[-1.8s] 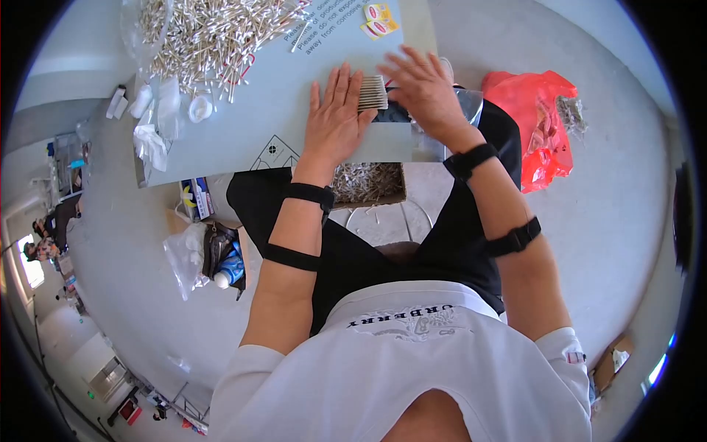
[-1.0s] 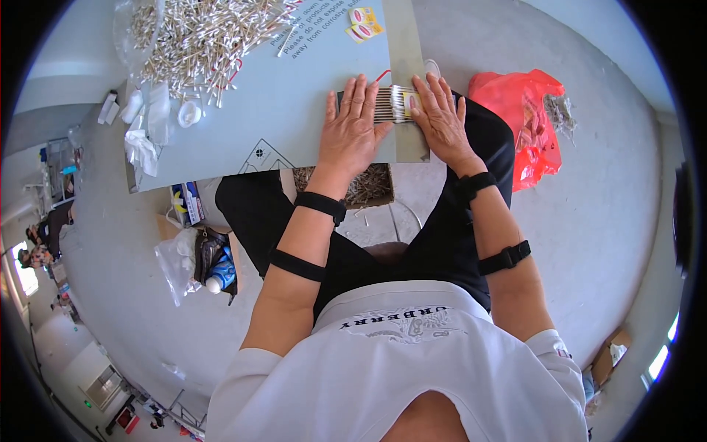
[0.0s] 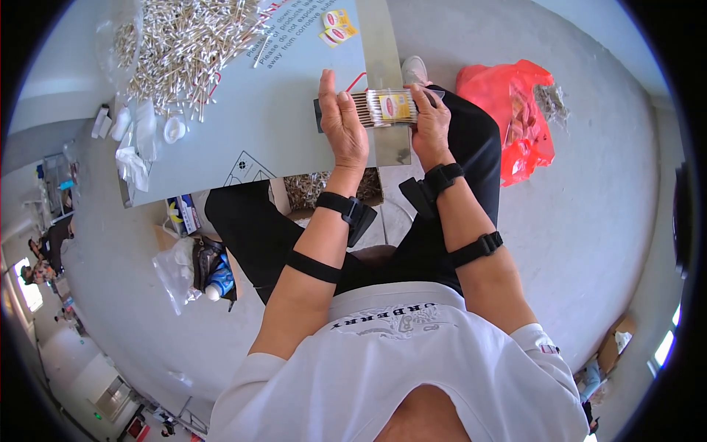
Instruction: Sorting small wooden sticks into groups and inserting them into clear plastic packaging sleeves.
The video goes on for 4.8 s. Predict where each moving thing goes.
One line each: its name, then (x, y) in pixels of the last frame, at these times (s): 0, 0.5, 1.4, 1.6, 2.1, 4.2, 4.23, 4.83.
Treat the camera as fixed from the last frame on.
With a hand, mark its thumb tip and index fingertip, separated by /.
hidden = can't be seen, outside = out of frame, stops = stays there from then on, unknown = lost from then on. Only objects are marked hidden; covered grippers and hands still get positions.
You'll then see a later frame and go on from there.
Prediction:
first bunch of cotton swabs: (360, 108) (375, 107) (378, 108) (376, 107) (378, 108) (389, 108) stops
left hand: (344, 92)/(328, 71) (355, 91)/(343, 72) (346, 138)/(344, 135) (341, 131)/(338, 130) (360, 126)/(357, 125) (270, 92)/(264, 85) (272, 92)/(266, 85) (366, 95)/(353, 72)
right hand: (413, 85)/(408, 86) (415, 87)/(406, 88) (412, 87)/(403, 89) (411, 88)/(403, 89) (412, 88)/(403, 89) (409, 127)/(399, 89) (409, 127)/(400, 89) (403, 126)/(395, 90)

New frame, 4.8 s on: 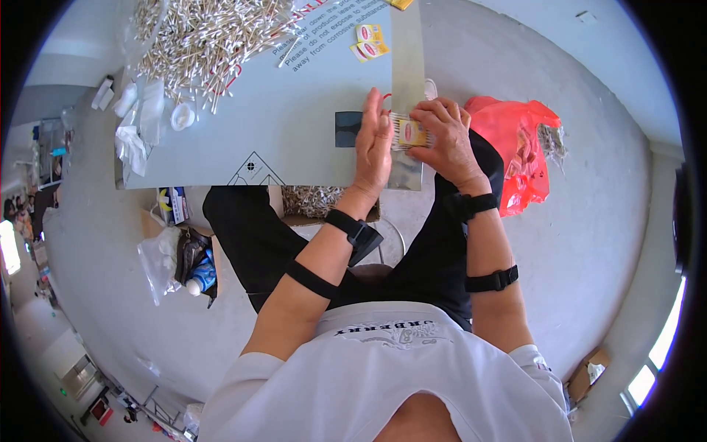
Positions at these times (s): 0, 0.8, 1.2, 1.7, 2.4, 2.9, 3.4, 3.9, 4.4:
left hand: (390, 118)/(378, 91) (399, 118)/(382, 86) (375, 105)/(356, 77) (307, 99)/(304, 92) (280, 90)/(278, 85) (259, 76)/(260, 74) (293, 106)/(289, 100) (276, 97)/(277, 97) (278, 103)/(274, 100)
right hand: (416, 151)/(415, 116) (441, 112)/(426, 130) (464, 119)/(451, 134) (345, 115)/(346, 98) (332, 117)/(335, 108) (331, 122)/(334, 118) (334, 126)/(335, 90) (332, 128)/(328, 92) (337, 127)/(338, 113)

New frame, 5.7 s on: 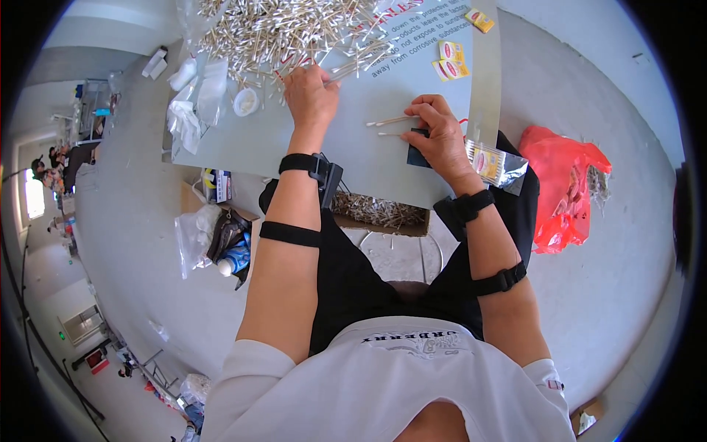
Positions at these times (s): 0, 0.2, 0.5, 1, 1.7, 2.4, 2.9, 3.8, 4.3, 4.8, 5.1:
left hand: (331, 83)/(324, 78) (344, 101)/(341, 99) (366, 110)/(366, 109) (371, 107)/(376, 104) (365, 105)/(369, 93) (342, 89)/(340, 87) (341, 96)/(337, 93) (332, 103)/(328, 102) (360, 121)/(362, 115) (349, 96)/(345, 93) (356, 105)/(353, 106)
right hand: (408, 138)/(410, 115) (410, 137)/(412, 114) (412, 132)/(412, 110) (422, 125)/(420, 108) (434, 118)/(429, 104) (426, 120)/(426, 113) stops

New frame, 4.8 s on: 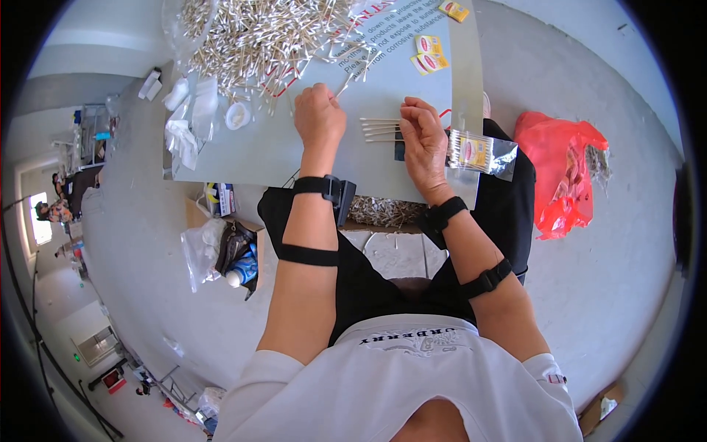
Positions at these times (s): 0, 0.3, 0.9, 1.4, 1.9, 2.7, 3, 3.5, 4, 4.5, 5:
left hand: (332, 102)/(328, 99) (340, 109)/(337, 110) (364, 82)/(354, 82) (344, 93)/(345, 94) (352, 73)/(354, 74) (360, 104)/(354, 84) (384, 119)/(369, 89) (396, 136)/(383, 94) (383, 123)/(383, 120) (381, 130)/(378, 115) (349, 106)/(345, 89)
right hand: (403, 119)/(404, 112) (403, 118)/(404, 112) (403, 119)/(404, 113) (403, 120)/(403, 113) (404, 120)/(404, 113) (415, 102)/(408, 85) (431, 109)/(421, 94) (429, 114)/(421, 100) (428, 113)/(421, 100) (431, 106)/(421, 93) (424, 107)/(417, 91)

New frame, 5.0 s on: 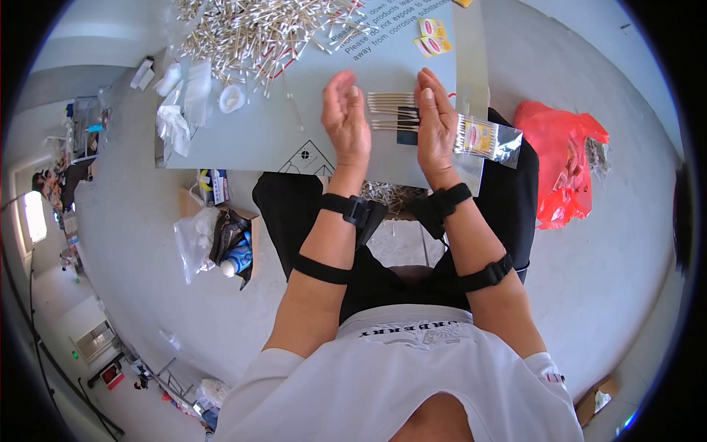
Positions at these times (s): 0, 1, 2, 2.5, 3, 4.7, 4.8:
single cotton swab: (296, 112) (335, 105) (363, 109) (363, 109) (363, 109) hidden hidden
single cotton swab: hidden (327, 77) (364, 71) (364, 71) (364, 71) hidden hidden
left hand: (349, 87)/(345, 70) (317, 92)/(308, 92) (340, 56)/(336, 55) (343, 45)/(335, 45) (311, 65)/(311, 67) (365, 86)/(368, 73) (383, 85)/(386, 69)

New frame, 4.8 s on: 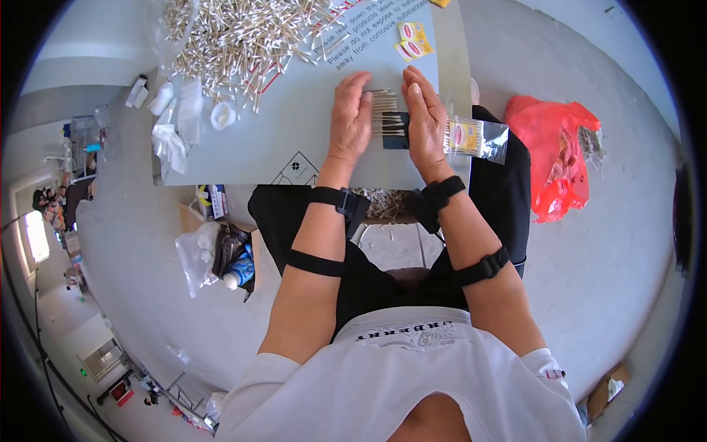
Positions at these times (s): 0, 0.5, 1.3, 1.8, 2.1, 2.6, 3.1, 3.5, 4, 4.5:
clear plastic sleeve with yellow label: (474, 138) (474, 138) (474, 138) (474, 138) (474, 138) (474, 138) (474, 138) (474, 138) (455, 134) (455, 134)
first bunch of cotton swabs: (463, 136) (463, 136) (463, 136) (463, 136) (463, 136) (463, 136) (463, 136) (463, 136) (447, 134) (449, 134)
second bunch of cotton swabs: (382, 113) (388, 117) (384, 121) (386, 122) (385, 120) (388, 123) (396, 124) (397, 125) (415, 127) (433, 129)
left hand: (369, 93)/(370, 77) (397, 122)/(375, 87) (348, 102)/(335, 84) (366, 113)/(366, 109) (360, 100)/(363, 96) (364, 100)/(360, 78) (406, 143)/(384, 101) (406, 146)/(389, 102) unknown
right hand: (415, 87)/(405, 74) (413, 79)/(405, 67) (407, 104)/(403, 88) (412, 102)/(409, 90) (417, 101)/(411, 87) (411, 100)/(405, 86) (410, 137)/(403, 101) (414, 136)/(407, 105) (457, 134)/(465, 105) (457, 135)/(464, 105)

